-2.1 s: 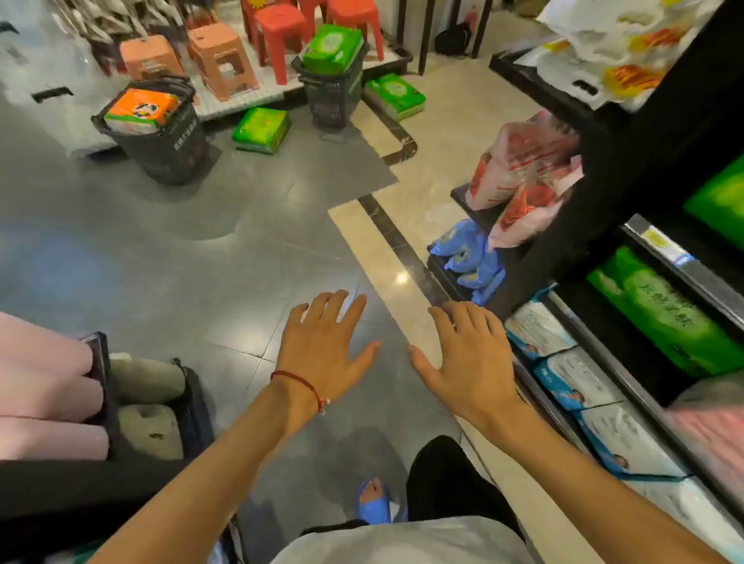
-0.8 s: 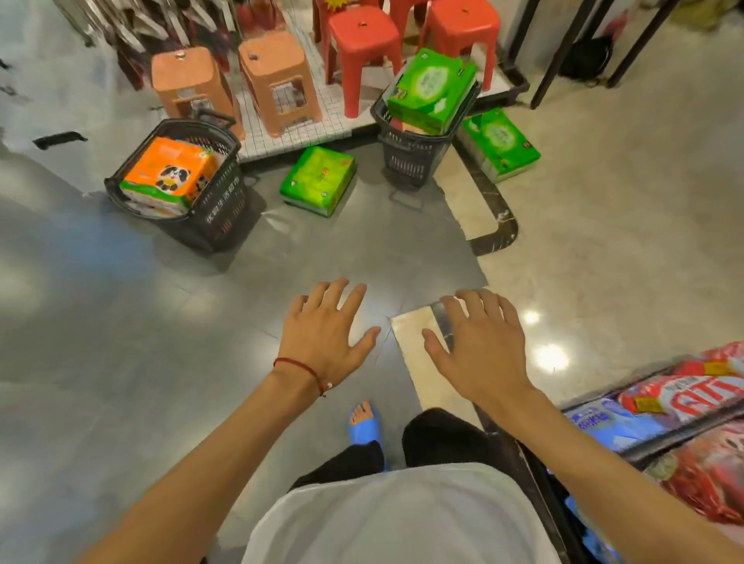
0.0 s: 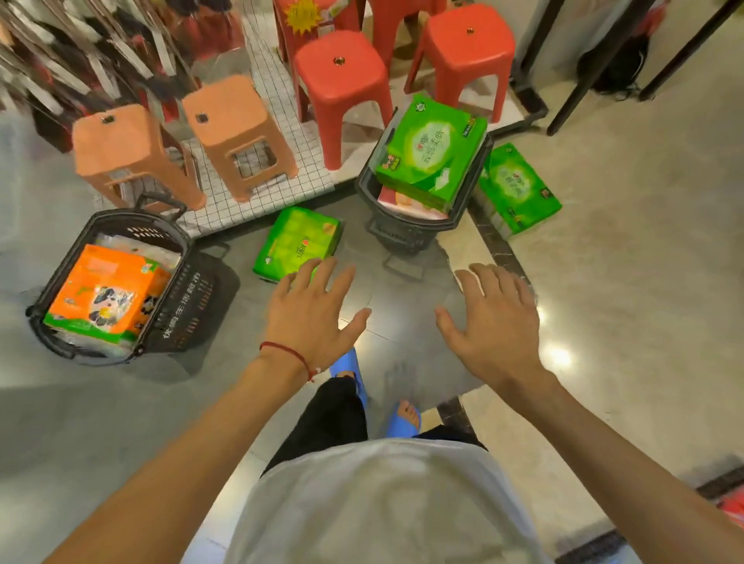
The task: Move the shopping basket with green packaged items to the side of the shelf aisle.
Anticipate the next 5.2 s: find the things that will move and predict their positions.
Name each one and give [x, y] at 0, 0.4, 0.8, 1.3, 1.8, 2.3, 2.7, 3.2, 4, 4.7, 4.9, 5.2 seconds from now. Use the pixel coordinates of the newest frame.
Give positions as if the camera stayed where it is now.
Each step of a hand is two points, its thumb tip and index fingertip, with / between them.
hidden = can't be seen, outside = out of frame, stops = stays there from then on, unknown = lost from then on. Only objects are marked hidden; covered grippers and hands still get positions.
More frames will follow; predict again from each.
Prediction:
black shopping basket with green tissue pack: [423, 174] [423, 174] [423, 174] [423, 174] [424, 185] [423, 193] [427, 194] [455, 185] [498, 365] outside outside outside
left hand: [364, 311]/[345, 275] [384, 159]/[378, 135] [409, 105]/[405, 93] [395, 117]/[389, 115] [380, 139]/[378, 147] [386, 137]/[383, 149] [395, 126]/[395, 119] [442, 87]/[452, 73] [617, 247]/[659, 246] outside outside outside
right hand: [444, 307]/[465, 281] [445, 170]/[468, 160] [481, 102]/[495, 100] [464, 123]/[472, 131] [475, 166]/[482, 173] [480, 177]/[473, 194] [494, 176]/[505, 171] [538, 188]/[563, 170] [551, 533]/outside outside outside outside

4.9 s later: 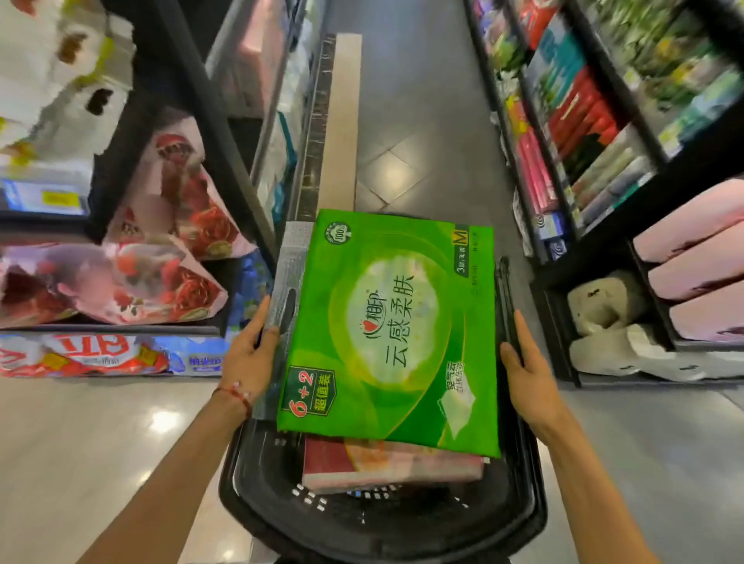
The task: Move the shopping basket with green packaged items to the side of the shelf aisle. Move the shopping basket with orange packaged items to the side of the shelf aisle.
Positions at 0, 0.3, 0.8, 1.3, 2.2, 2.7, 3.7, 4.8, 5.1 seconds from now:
black shopping basket with green tissue pack: [386, 393] [439, 260] [455, 119] [424, 26] outside outside [346, 36] [346, 26] [346, 26]
left hand: [272, 327]/[266, 299] [349, 204]/[340, 182] [370, 94]/[358, 80] [356, 3]/outside outside outside [319, 25]/[314, 31] outside/[330, 2] outside
right hand: [505, 346]/[515, 313] [537, 239]/[548, 216] [529, 85]/[531, 67] [487, 4]/outside outside outside [377, 28]/[383, 34] outside/[371, 2] outside

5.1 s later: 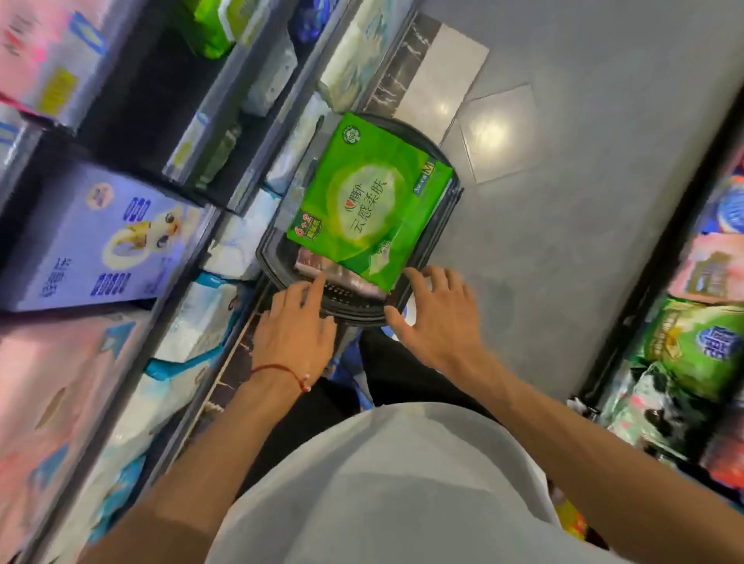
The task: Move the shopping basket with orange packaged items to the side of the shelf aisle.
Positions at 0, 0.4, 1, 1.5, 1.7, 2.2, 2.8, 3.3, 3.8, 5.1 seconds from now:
left hand: [328, 321]/[317, 280] [295, 448]/[271, 400] outside outside outside outside outside outside outside outside
right hand: [390, 306]/[412, 279] [373, 434]/[378, 375] outside outside outside outside outside outside outside outside

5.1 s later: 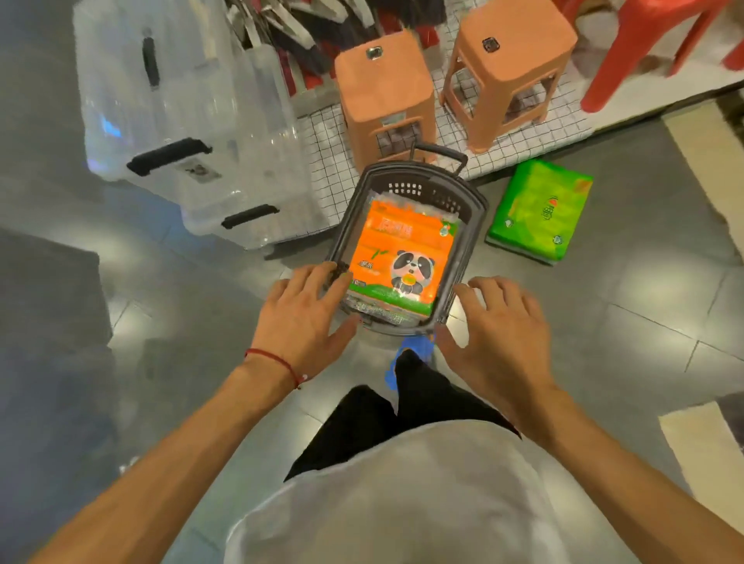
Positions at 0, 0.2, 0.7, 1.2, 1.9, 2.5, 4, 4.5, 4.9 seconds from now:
black shopping basket with orange tissue packs: [405, 247] [405, 247] [405, 247] [405, 255] [410, 278] [430, 338] outside outside outside
orange panda tissue pack: [401, 256] [401, 256] [401, 256] [400, 256] [407, 271] [437, 336] outside outside outside
left hand: [354, 319]/[343, 278] [357, 263]/[350, 227] [354, 216]/[352, 202] [359, 225]/[350, 202] [365, 218]/[362, 193] [449, 225]/[468, 192] outside outside outside
right hand: [444, 327]/[465, 292] [453, 273]/[470, 254] [447, 247]/[466, 239] [457, 255]/[475, 247] [471, 277]/[490, 269] [512, 412]/[548, 416] outside outside outside

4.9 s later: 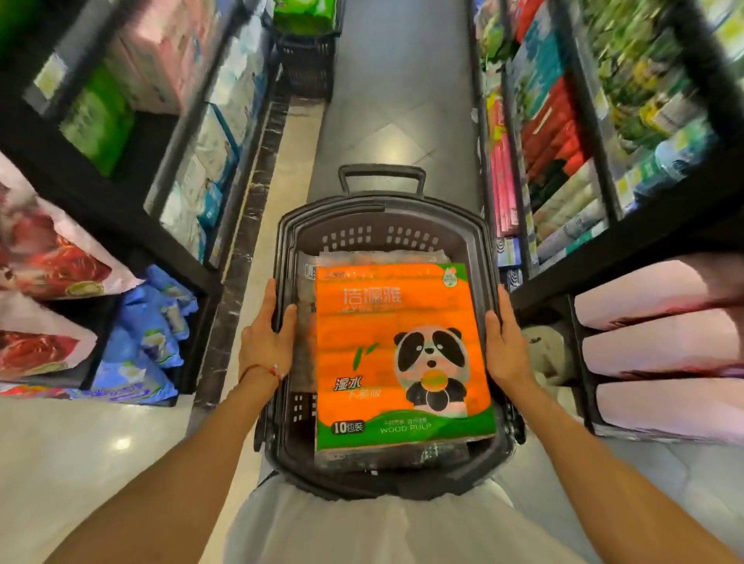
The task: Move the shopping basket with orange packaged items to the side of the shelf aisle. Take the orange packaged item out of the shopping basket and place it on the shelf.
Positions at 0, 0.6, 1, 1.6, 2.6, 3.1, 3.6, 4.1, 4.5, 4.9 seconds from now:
black shopping basket with orange tissue packs: [387, 347] [378, 173] [376, 82] outside outside outside outside [393, 12] [392, 13] [397, 69]
orange panda tissue pack: [401, 355] [387, 180] [385, 86] [388, 0] outside outside outside [397, 15] [394, 17] outside
left hand: [293, 304]/[268, 275] [315, 117]/[302, 92] [315, 31]/[300, 16] outside outside outside outside [364, 1]/outside [362, 6]/outside outside
right hand: [491, 313]/[502, 288] [468, 168]/[485, 153] [452, 72]/[463, 64] outside outside outside outside [428, 17]/[428, 27] [424, 19]/[424, 27] outside/[417, 1]

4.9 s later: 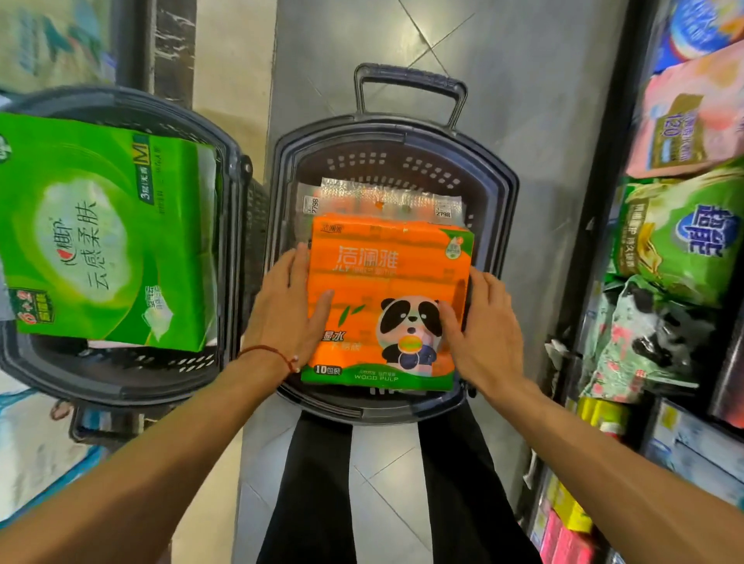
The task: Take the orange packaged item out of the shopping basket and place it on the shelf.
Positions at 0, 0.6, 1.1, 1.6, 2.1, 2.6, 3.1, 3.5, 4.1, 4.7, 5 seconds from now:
orange panda tissue pack: [387, 302] [386, 311] [360, 455] hidden hidden hidden hidden hidden outside hidden hidden
left hand: [330, 287]/[298, 243] [359, 315]/[300, 254] [268, 469]/[180, 337] unknown
right hand: [442, 299]/[469, 269] [409, 318]/[479, 275] [421, 473]/[587, 351] unknown

